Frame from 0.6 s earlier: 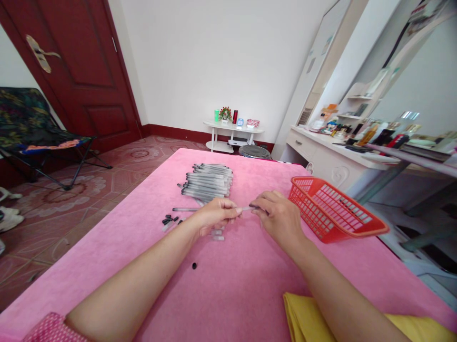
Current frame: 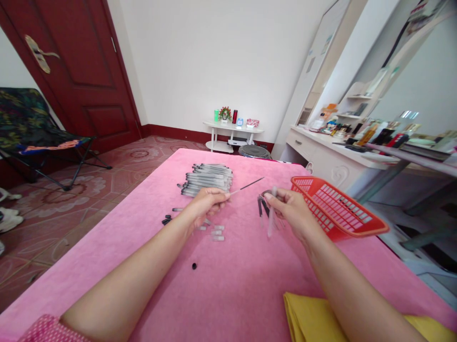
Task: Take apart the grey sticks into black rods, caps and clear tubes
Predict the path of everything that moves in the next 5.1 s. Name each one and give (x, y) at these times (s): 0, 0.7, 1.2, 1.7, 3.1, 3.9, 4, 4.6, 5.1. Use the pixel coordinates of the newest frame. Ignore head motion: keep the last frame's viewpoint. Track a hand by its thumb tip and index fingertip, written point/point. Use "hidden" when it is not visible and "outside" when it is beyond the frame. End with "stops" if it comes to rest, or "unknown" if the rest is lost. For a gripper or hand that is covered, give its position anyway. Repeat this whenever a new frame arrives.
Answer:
grey pen tube: (271, 215) (284, 234) (316, 181) (315, 193) hidden hidden hidden hidden hidden
black ink rod: (246, 186) (269, 206) (279, 208) (279, 208) hidden hidden hidden hidden hidden
grey pen tube: (180, 209) (180, 209) (180, 209) (180, 209) (234, 204) (250, 206) (252, 207) (244, 215) (248, 214)
left hand: (232, 196)/(229, 201) (247, 205)/(244, 218) (248, 211)/(244, 221) (240, 198)/(239, 209) (231, 207)/(230, 206) (244, 205)/(243, 203) (245, 208)/(245, 206) (240, 209)/(227, 221) (244, 214)/(247, 212)
right hand: (268, 195)/(268, 200) (266, 214)/(271, 220) (325, 183)/(319, 181) (317, 192)/(319, 195) (252, 207)/(248, 201) (255, 204)/(256, 210) (255, 204)/(253, 214) (246, 215)/(247, 224) (249, 206)/(252, 224)

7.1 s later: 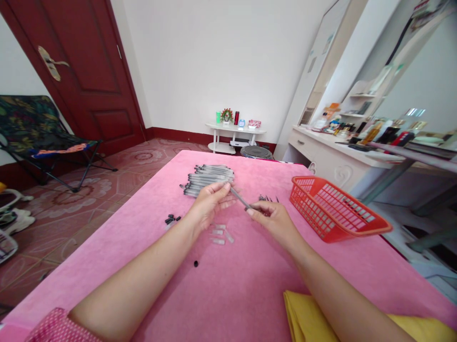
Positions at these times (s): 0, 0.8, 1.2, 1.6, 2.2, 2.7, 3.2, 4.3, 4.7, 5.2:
grey pen tube: (241, 199) (271, 200) (270, 200) (268, 201) (269, 202) (271, 201) (279, 198) (282, 190) (277, 202) (322, 193)
black ink rod: hidden hidden hidden hidden hidden hidden (249, 204) (273, 188) (280, 209) (286, 217)
black pen tip: hidden hidden hidden hidden (239, 209) (243, 206) (235, 209) (248, 228) (244, 216) (242, 215)
left hand: (231, 185)/(234, 185) (244, 205)/(244, 212) (246, 200)/(241, 213) (246, 203)/(240, 217) (242, 202)/(233, 217) (250, 205)/(243, 214) (240, 200)/(238, 211) (257, 219)/(250, 233) (251, 211)/(243, 222) (248, 210)/(242, 220)
right hand: (248, 212)/(246, 213) (259, 201)/(255, 203) (258, 202)/(255, 203) (257, 203)/(254, 205) (254, 206)/(251, 208) (258, 203)/(256, 204) (267, 199)/(264, 199) (268, 195)/(267, 204) (275, 211)/(282, 219) (329, 187)/(330, 194)

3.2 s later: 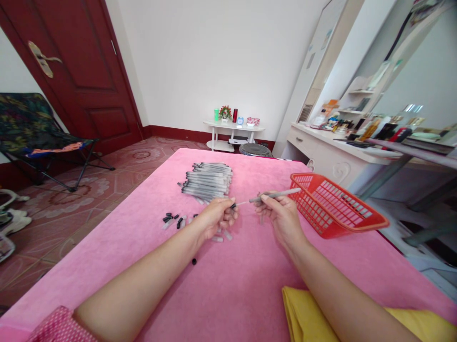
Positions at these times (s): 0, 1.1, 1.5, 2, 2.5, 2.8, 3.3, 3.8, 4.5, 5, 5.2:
grey pen tube: (277, 195) (280, 187) (275, 200) (320, 190) hidden hidden hidden hidden hidden hidden hidden
black ink rod: (247, 201) (271, 185) (278, 206) (284, 214) (290, 223) (291, 225) (283, 211) (276, 199) (274, 202) hidden hidden
black cap: (194, 261) (194, 261) (194, 261) (194, 261) (194, 261) (194, 261) (194, 261) (194, 261) (191, 233) stops
black pen tip: (233, 206) (246, 225) (241, 213) (240, 213) (229, 200) (193, 194) (183, 212) hidden hidden hidden hidden
left hand: (238, 197)/(236, 208) (254, 216)/(247, 230) (249, 208)/(241, 220) (246, 207)/(240, 217) (236, 196)/(230, 206) (200, 192)/(196, 198) (187, 207)/(187, 212) (197, 239)/(203, 206) (204, 241)/(210, 207) (186, 194)/(193, 188) (189, 194)/(194, 191)
right hand: (265, 196)/(262, 196) (266, 193)/(265, 201) (273, 208)/(280, 216) (327, 184)/(328, 190) (296, 207)/(284, 205) (294, 215)/(294, 219) (295, 220)/(290, 221) (276, 204)/(275, 201) (275, 200)/(272, 198) (259, 210)/(255, 210) (259, 211)/(255, 212)

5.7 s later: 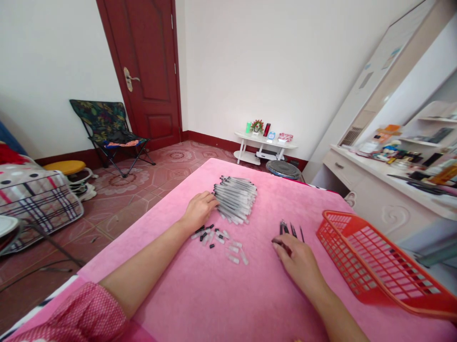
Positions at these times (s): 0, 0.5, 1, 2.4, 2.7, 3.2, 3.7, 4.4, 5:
grey pen tube: hidden (244, 222) (250, 245) (237, 224) (263, 221) (275, 233) (271, 234) (272, 234) (276, 232)
left hand: (217, 207)/(220, 206) (230, 219)/(235, 217) (244, 240)/(249, 237) (235, 215)/(236, 211) (248, 227)/(249, 219) (246, 235)/(250, 231) (245, 227)/(243, 232) (251, 236)/(248, 247) (253, 237)/(249, 236)
right hand: (278, 245)/(273, 244) (257, 224)/(257, 223) (254, 236)/(250, 248) (244, 241)/(241, 239) (258, 232)/(256, 233) (261, 231)/(258, 233) (258, 232)/(255, 233) (258, 234)/(256, 234) (261, 233)/(259, 233)

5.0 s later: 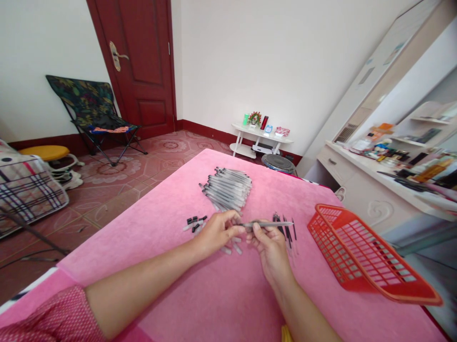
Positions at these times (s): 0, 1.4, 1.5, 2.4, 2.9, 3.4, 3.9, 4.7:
grey pen tube: (270, 224) (272, 224) (273, 224) (278, 223) (291, 224) hidden hidden hidden
black ink rod: hidden (249, 225) (249, 225) (256, 219) (281, 227) hidden hidden hidden
black pen tip: (240, 225) (215, 213) (217, 215) (219, 217) stops
left hand: (247, 228)/(242, 228) (216, 214)/(217, 212) (220, 214)/(220, 212) (238, 227)/(236, 233) (206, 189)/(206, 196) (205, 191)/(204, 198) (204, 191)/(203, 199) (209, 192)/(213, 190)
right hand: (255, 225)/(253, 224) (259, 223)/(257, 224) (258, 223)/(256, 225) (259, 221)/(255, 224) (282, 228)/(286, 233) unknown

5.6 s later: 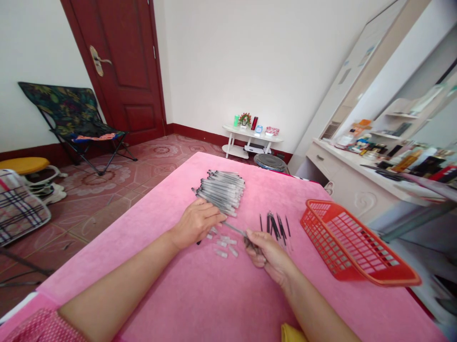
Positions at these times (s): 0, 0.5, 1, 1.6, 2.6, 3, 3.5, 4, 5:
grey pen tube: (234, 229) (202, 205) (219, 204) (228, 216) (227, 218) (227, 219) (227, 221) (222, 216) (231, 223)
left hand: (219, 223)/(226, 220) (211, 204)/(207, 216) (222, 207)/(224, 209) (232, 219)/(229, 215) (233, 219)/(229, 219) (233, 219)/(229, 218) (232, 219)/(228, 219) (225, 211)/(219, 215) (239, 230)/(236, 227)
right hand: (247, 229)/(247, 245) (267, 221)/(267, 231) (238, 239)/(234, 234) (243, 230)/(240, 244) (242, 230)/(240, 237) (241, 233)/(240, 239) (243, 237)/(245, 241) (242, 246)/(243, 240) (257, 235)/(255, 230)

